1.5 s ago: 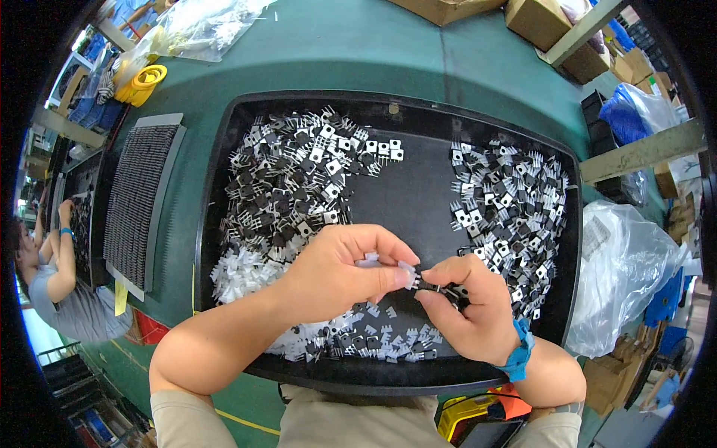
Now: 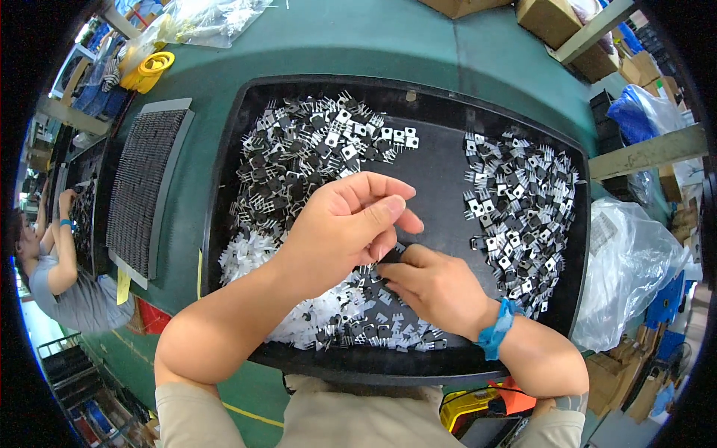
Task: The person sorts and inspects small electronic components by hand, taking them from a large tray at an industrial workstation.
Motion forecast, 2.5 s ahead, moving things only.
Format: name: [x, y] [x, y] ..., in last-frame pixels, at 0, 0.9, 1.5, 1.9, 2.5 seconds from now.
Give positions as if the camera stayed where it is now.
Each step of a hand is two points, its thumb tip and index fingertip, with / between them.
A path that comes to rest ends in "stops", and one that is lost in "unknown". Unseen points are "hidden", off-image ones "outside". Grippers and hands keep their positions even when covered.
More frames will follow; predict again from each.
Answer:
bunch of white plastic caps: hidden [384, 209] [380, 222] [385, 224] [386, 255]
stack of black transistors: [388, 258] [410, 264] [408, 262] [449, 265] [453, 272]
left hand: [396, 200]/[408, 197] [391, 206]/[413, 199] [410, 228]/[412, 226] [411, 234]/[409, 230] [416, 279]/[416, 265]
right hand: [397, 286]/[385, 272] [413, 285]/[420, 271] [412, 288]/[424, 273] [432, 275]/[437, 259] [451, 274]/[446, 257]

